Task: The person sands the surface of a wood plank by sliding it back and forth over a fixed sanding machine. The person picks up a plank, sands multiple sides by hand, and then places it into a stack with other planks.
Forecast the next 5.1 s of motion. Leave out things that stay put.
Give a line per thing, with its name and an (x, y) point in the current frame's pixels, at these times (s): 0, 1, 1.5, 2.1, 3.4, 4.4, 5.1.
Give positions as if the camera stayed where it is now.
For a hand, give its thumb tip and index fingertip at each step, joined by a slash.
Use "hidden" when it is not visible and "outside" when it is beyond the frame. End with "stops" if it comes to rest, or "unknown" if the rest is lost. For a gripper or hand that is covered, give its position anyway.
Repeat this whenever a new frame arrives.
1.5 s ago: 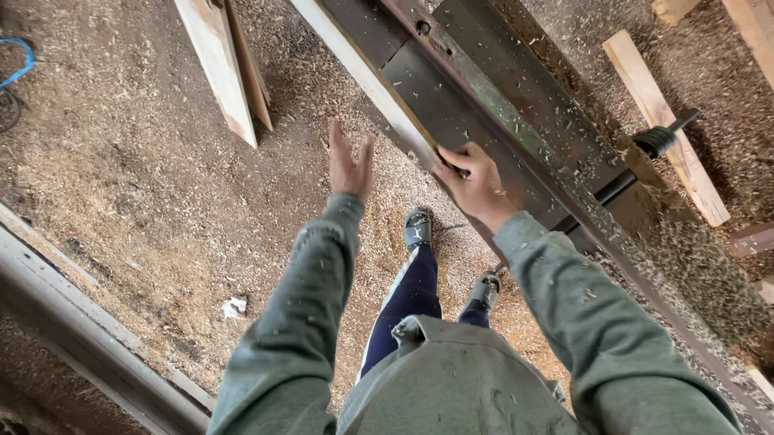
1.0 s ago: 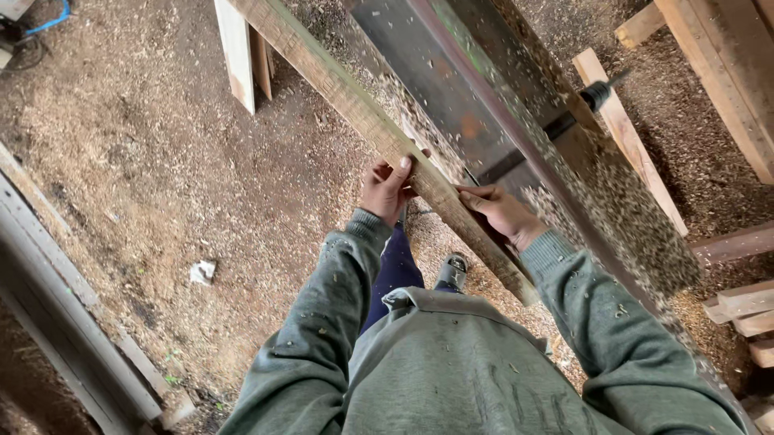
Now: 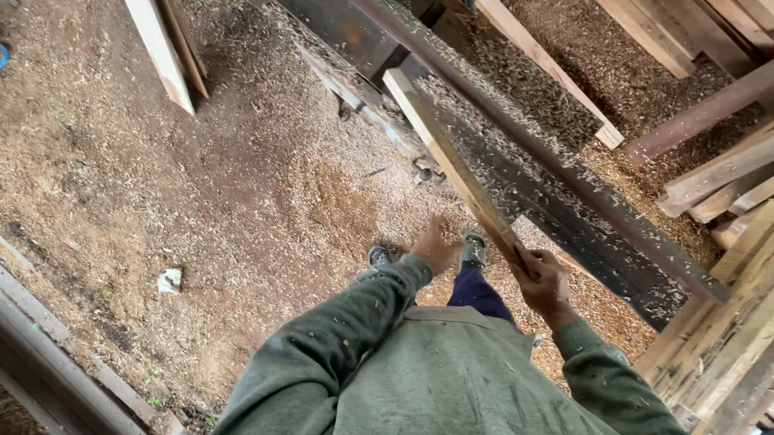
long narrow wooden plank: (476, 202) (449, 155) (436, 142) (423, 133) (415, 123) (409, 116) (406, 113)
left hand: (468, 241)/(440, 213) (476, 172)/(430, 136) (461, 153)/(410, 118) (449, 139)/(397, 108) (431, 128)/(382, 94) (427, 122)/(378, 87) (423, 118)/(375, 79)
right hand: (510, 264)/(516, 243) (503, 209)/(500, 194) (493, 197)/(487, 182) (482, 189)/(475, 176) (466, 174)/(459, 161) (460, 172)/(452, 157) (456, 168)/(449, 155)

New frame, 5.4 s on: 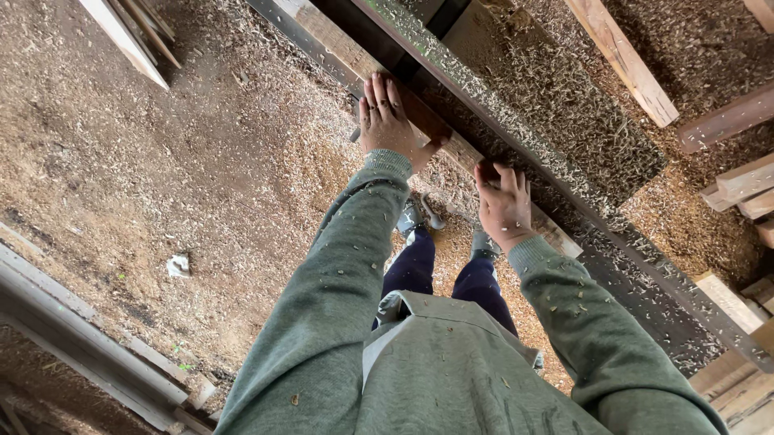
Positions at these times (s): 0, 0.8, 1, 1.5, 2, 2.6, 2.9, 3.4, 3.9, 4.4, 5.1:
long narrow wooden plank: (423, 120) (383, 108) (379, 106) (373, 96) (360, 78) (354, 63) (345, 60) (328, 50) (322, 21) (299, 101) (399, 224)
left hand: (445, 144)/(384, 78) (397, 121)/(332, 55) (391, 117)/(325, 48) (387, 108)/(319, 40) (375, 91)/(301, 20) (368, 79)/(293, 1) (357, 74)/outside (333, 56)/outside (297, 47)/outside (324, 171)/(309, 136) (436, 266)/(417, 223)
right hand: (482, 191)/(475, 172) (436, 172)/(431, 155) (432, 168)/(428, 149) (431, 161)/(424, 140) (425, 145)/(413, 121) (416, 132)/(407, 109) (410, 128)/(399, 100) (387, 112)/(375, 81) (371, 74)/(379, 37) (386, 173)/(378, 150) (472, 301)/(455, 262)

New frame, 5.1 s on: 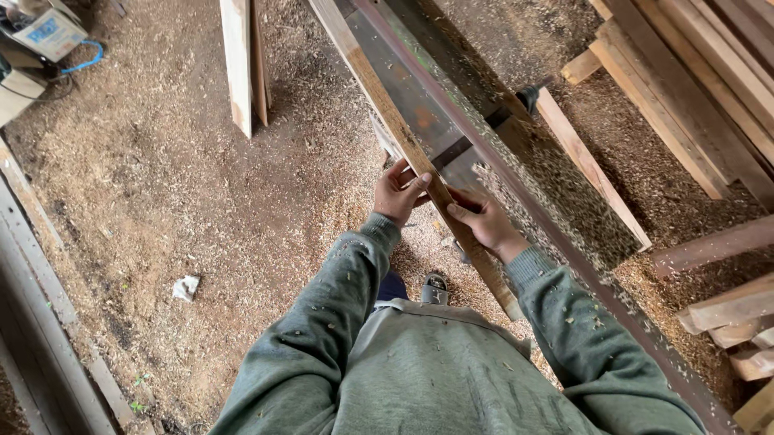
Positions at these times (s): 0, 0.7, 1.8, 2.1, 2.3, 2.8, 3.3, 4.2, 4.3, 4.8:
long narrow wooden plank: (405, 143) (382, 132) (355, 97) (361, 85) (369, 83) (406, 173) (503, 303) (497, 320) (494, 312) (490, 294)
left hand: (427, 176)/(417, 158) (389, 159)/(420, 151) (330, 23)/(361, 20) (328, 19)/(360, 19) (331, 15)/(365, 18) (375, 154)/(411, 159) (523, 312)/(505, 308) (501, 317)/(458, 277) (501, 312)/(457, 263) (504, 303)/(459, 242)
right hand: (451, 211)/(442, 193) (475, 255)/(487, 224) (401, 232)/(367, 172) (422, 197)/(369, 159) (431, 197)/(378, 156) (503, 337)/(502, 281) (548, 432)/(584, 395) (548, 409)/(561, 381) (543, 402)/(553, 373) (537, 374)/(533, 353)

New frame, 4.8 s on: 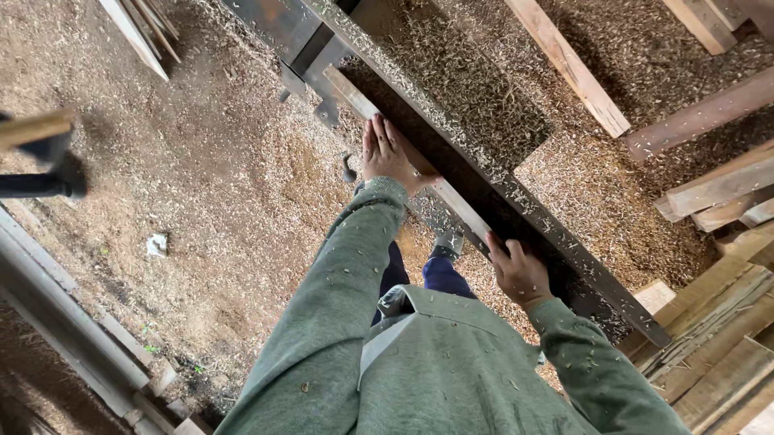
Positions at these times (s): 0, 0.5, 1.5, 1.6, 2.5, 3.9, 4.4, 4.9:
long narrow wooden plank: (429, 176) (417, 163) (397, 146) (396, 143) (389, 131) (370, 104) (357, 84) (345, 50)
left hand: (442, 182)/(382, 117) (427, 166)/(372, 102) (414, 151)/(360, 94) (413, 150)/(359, 92) (411, 140)/(352, 78) (383, 108)/(325, 40) (370, 88)/(309, 21) (362, 61)/outside
right hand: (492, 257)/(487, 235) (485, 245)/(477, 220) (475, 231)/(465, 208) (475, 230)/(466, 206) (471, 219)/(461, 197) (450, 195)/(435, 169) (440, 179)/(424, 149) (429, 151)/(420, 126)

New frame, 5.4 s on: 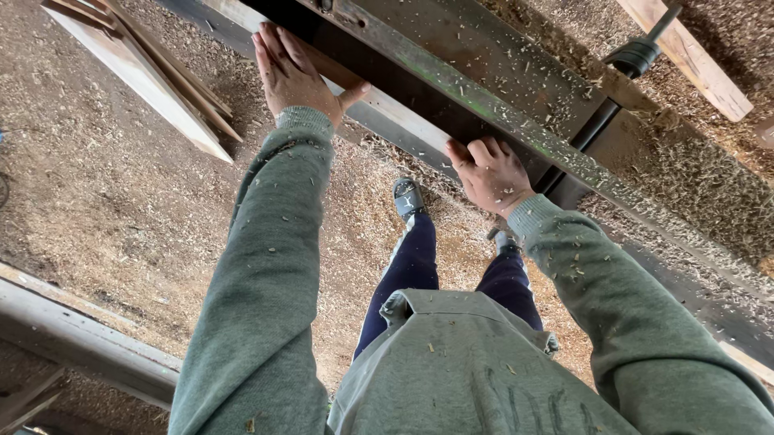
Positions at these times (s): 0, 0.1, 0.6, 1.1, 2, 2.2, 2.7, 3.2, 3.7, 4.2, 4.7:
long narrow wooden plank: (345, 82) (342, 73) (299, 42) (317, 124) (349, 286) (371, 313) (495, 415) outside (658, 418) (612, 367) (611, 357)
left hand: (369, 86)/(280, 24) (366, 78)/(275, 16) (309, 38)/outside (265, 140)/(297, 117) (358, 314)/(370, 270) (384, 340)/(400, 303) outside/(482, 355) outside (657, 413)/(677, 405) (610, 359)/(564, 326) (630, 360)/(568, 319)
right hand: (462, 167)/(449, 143) (461, 161)/(448, 137) (427, 132)/(407, 104) (397, 172)/(383, 153) (492, 381)/(485, 331) (508, 411)/(504, 367) outside outside outside (655, 401)/(643, 387) (653, 396)/(647, 382)

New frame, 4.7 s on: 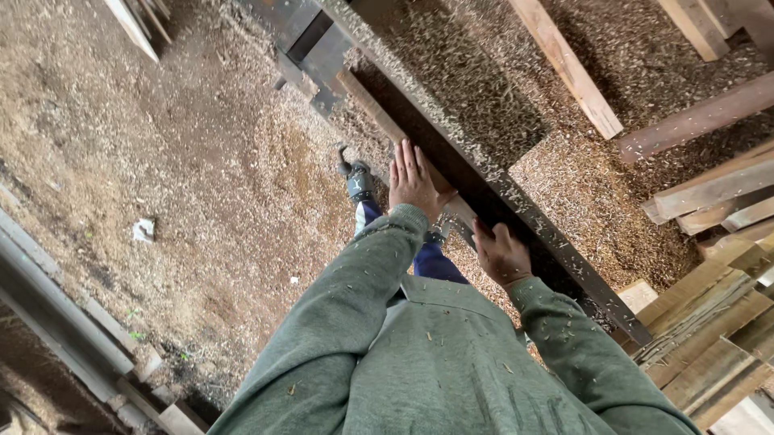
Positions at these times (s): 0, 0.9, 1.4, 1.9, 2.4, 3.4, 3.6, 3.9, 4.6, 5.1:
long narrow wooden plank: (445, 193) (430, 178) (421, 170) (416, 161) (410, 155) (394, 130) (393, 127) (387, 115) (378, 84) (375, 74)
left hand: (458, 190)/(411, 145) (440, 174)/(393, 126) (429, 166)/(383, 120) (426, 154)/(378, 110) (419, 151)/(371, 105) (404, 120)/(356, 75) (403, 116)/(354, 71) (395, 103)/(347, 55) (389, 79)/(337, 29) (388, 70)/(337, 19)
right hand: (477, 240)/(473, 224) (465, 229)/(458, 207) (454, 217)/(450, 196) (452, 211)/(446, 187) (449, 204)/(445, 179) (438, 188)/(431, 153) (439, 182)/(430, 150) (437, 169)/(425, 139) (430, 142)/(419, 113) (425, 134)/(415, 106)

